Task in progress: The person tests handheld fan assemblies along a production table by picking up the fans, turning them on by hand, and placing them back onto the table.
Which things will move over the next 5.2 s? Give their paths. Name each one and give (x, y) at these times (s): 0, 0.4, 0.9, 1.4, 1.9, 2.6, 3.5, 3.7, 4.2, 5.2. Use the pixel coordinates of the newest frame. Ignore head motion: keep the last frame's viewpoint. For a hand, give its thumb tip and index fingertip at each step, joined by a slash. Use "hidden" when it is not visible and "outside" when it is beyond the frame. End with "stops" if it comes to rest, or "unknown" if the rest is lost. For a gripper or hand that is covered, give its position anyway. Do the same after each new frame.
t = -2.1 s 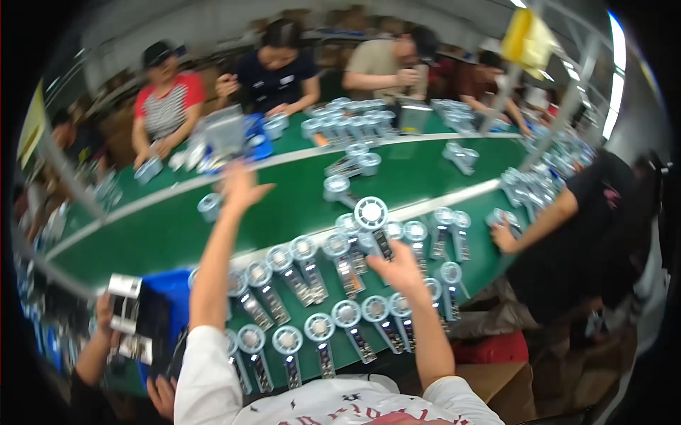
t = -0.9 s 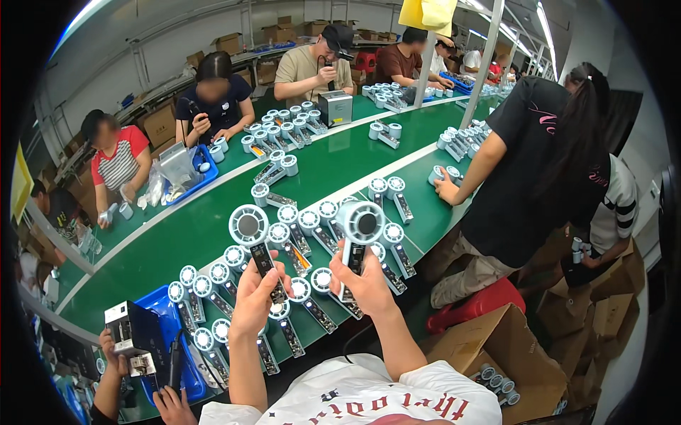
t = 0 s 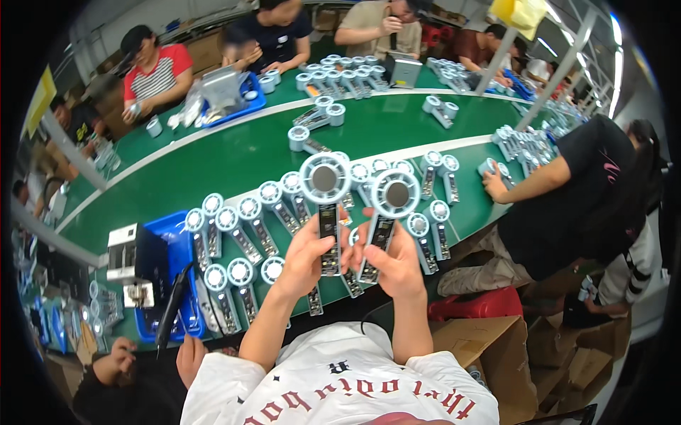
light blue handheld fan: (387, 215) (393, 219) (384, 214) (382, 214) (383, 216) (379, 219) (384, 223) (389, 221) (404, 217) (483, 219)
light blue handheld fan: (327, 200) (333, 206) (332, 204) (331, 204) (328, 206) (329, 209) (337, 214) (344, 210) (364, 203) (465, 217)
left hand: (330, 237)/(345, 212) (342, 244)/(354, 221) (340, 241)/(348, 222) (340, 240)/(349, 219) (339, 239)/(349, 218) (339, 241)/(350, 221) (341, 238)/(354, 226) (346, 235)/(359, 225) (365, 224)/(374, 228) (477, 229)/(468, 231)
right hand: (365, 252)/(365, 212) (371, 257)/(370, 217) (367, 250)/(363, 213) (366, 253)/(362, 213) (366, 253)/(363, 214) (366, 253)/(360, 217) (375, 246)/(367, 222) (380, 242)/(370, 218) (395, 237)/(386, 215) (473, 228)/(470, 229)

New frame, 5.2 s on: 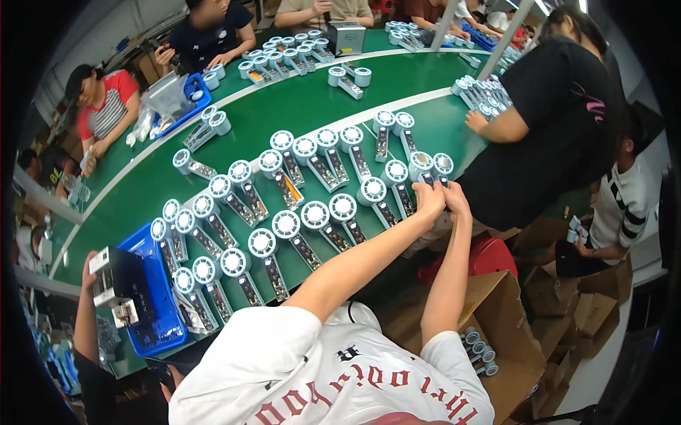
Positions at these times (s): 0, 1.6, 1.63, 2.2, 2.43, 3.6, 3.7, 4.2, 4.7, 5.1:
light blue handheld fan with orange battery: (191, 165) (170, 169) (165, 166) (150, 112) (155, 217) (235, 198) (237, 197) (236, 196) (237, 194) (252, 187)
light blue handheld fan: (342, 80) (320, 88) (318, 88) (289, 77) (293, 182) (267, 192) (269, 191) (270, 190) (275, 188) (279, 187)
left hand: (440, 186)/(430, 190) (175, 173)/(173, 181) (174, 172)/(170, 179) (243, 124)/(250, 115) (297, 200)/(303, 160) (290, 225)/(288, 186) (289, 225)/(288, 186) (291, 224)/(291, 188) (292, 223)/(291, 188) (284, 218)/(290, 186)
right hand: (435, 186)/(433, 188) (337, 94)/(339, 94) (336, 98)/(338, 99) (335, 103)/(324, 98) (352, 192)/(342, 169) (324, 219)/(318, 185) stops

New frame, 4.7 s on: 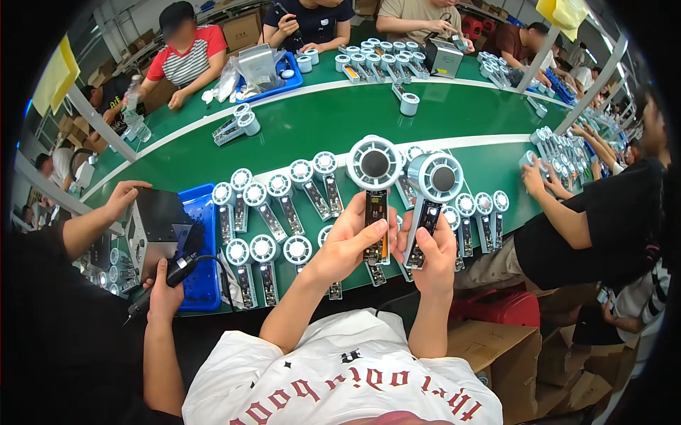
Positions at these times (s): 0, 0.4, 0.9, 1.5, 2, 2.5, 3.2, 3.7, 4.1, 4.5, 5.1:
light blue handheld fan: (434, 198) (435, 199) (420, 212) (442, 207) (429, 211) (440, 209) (438, 201) stops
left hand: (387, 226)/(391, 193) (379, 219)/(387, 191) (376, 205)/(369, 186) (370, 201)/(377, 193) (387, 212)/(387, 194) (384, 224)/(387, 198) (382, 224)/(390, 194) (385, 224)/(392, 194) stops

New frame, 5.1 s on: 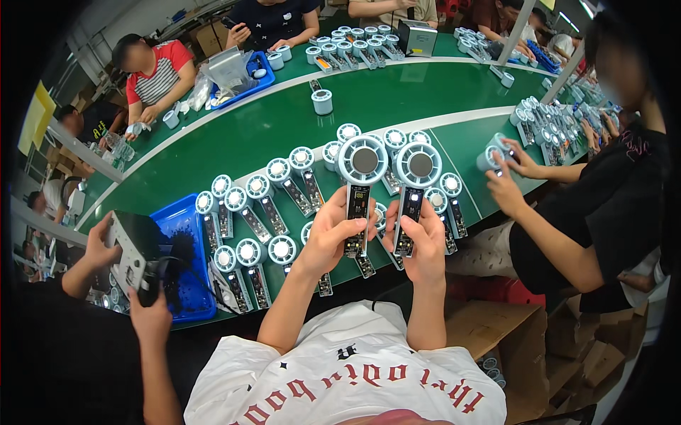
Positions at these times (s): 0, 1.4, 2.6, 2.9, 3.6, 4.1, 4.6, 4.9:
light blue handheld fan with orange battery: (360, 184) (360, 181) (344, 175) (343, 166) (313, 171) (310, 159) (296, 149) (300, 152)
light blue handheld fan: (414, 187) (431, 177) (448, 127) (433, 124) (425, 137) (434, 124) stops
left hand: (363, 224)/(370, 192) (363, 219)/(369, 190) (349, 209)/(356, 182) (352, 202)/(358, 176) (327, 204)/(327, 175) (323, 190)/(318, 166) (309, 178)/(308, 163) (307, 180)/(309, 161)
right hand: (404, 221)/(400, 193) (423, 199)/(415, 187) (448, 136)/(445, 139) (442, 115)/(442, 120) (423, 130)/(429, 128) (338, 181)/(329, 168) (465, 75)/(477, 68) (493, 86)/(504, 80)

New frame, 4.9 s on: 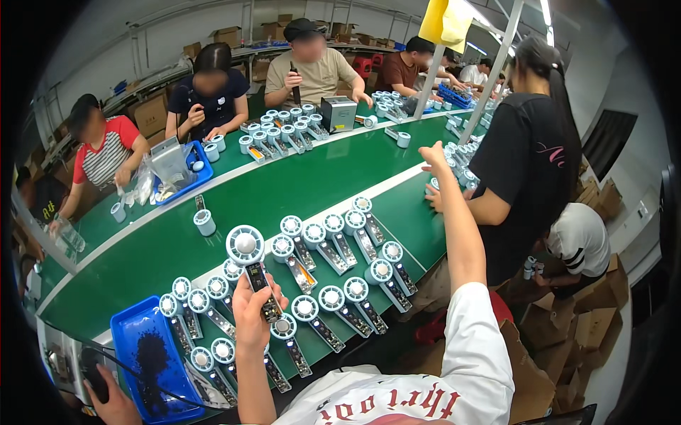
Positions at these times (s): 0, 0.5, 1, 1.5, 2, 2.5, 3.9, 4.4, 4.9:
light blue handheld fan with orange battery: (253, 265) (254, 263) (260, 270) (253, 269) (253, 267) (244, 282) (197, 175) (389, 216) (404, 226)
light blue handheld fan: (203, 218) (203, 218) (203, 218) (203, 218) (203, 218) (203, 218) (207, 171) (353, 191) (354, 225)
left hand: (266, 291)/(263, 272) (266, 287)/(263, 264) (268, 296)/(266, 272) (261, 293)/(259, 272) (261, 293)/(259, 271) (253, 304)/(251, 286) (206, 199)/(191, 190) (370, 226)/(363, 206) (372, 239)/(368, 237)
right hand: (414, 153)/(422, 144) (495, 117)/(513, 95) (432, 147)/(435, 139) (468, 162)/(475, 137) (455, 93)/(462, 66) (425, 108)/(442, 100) (398, 196)/(398, 188) (398, 236)/(399, 225) (408, 248)/(416, 241)

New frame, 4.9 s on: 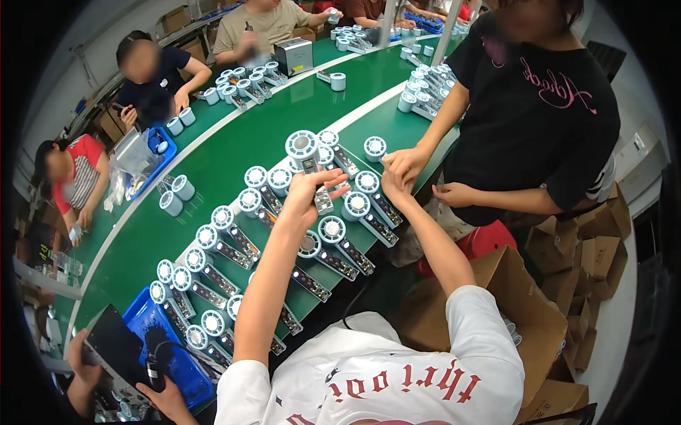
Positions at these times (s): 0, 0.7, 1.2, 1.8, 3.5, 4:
light blue handheld fan: (310, 163) (312, 178) (291, 266) (195, 291) (264, 238) (289, 184)
left hand: (336, 174)/(333, 173) (336, 204)/(323, 187) (305, 276)/(288, 246) (238, 278)/(224, 271) (273, 238)/(276, 229) (285, 250)/(277, 233)
right hand: (390, 179)/(398, 170) (331, 185)/(326, 162) (284, 264)/(264, 249) (239, 272)/(229, 263) (289, 274)/(276, 243) (317, 210)/(307, 186)

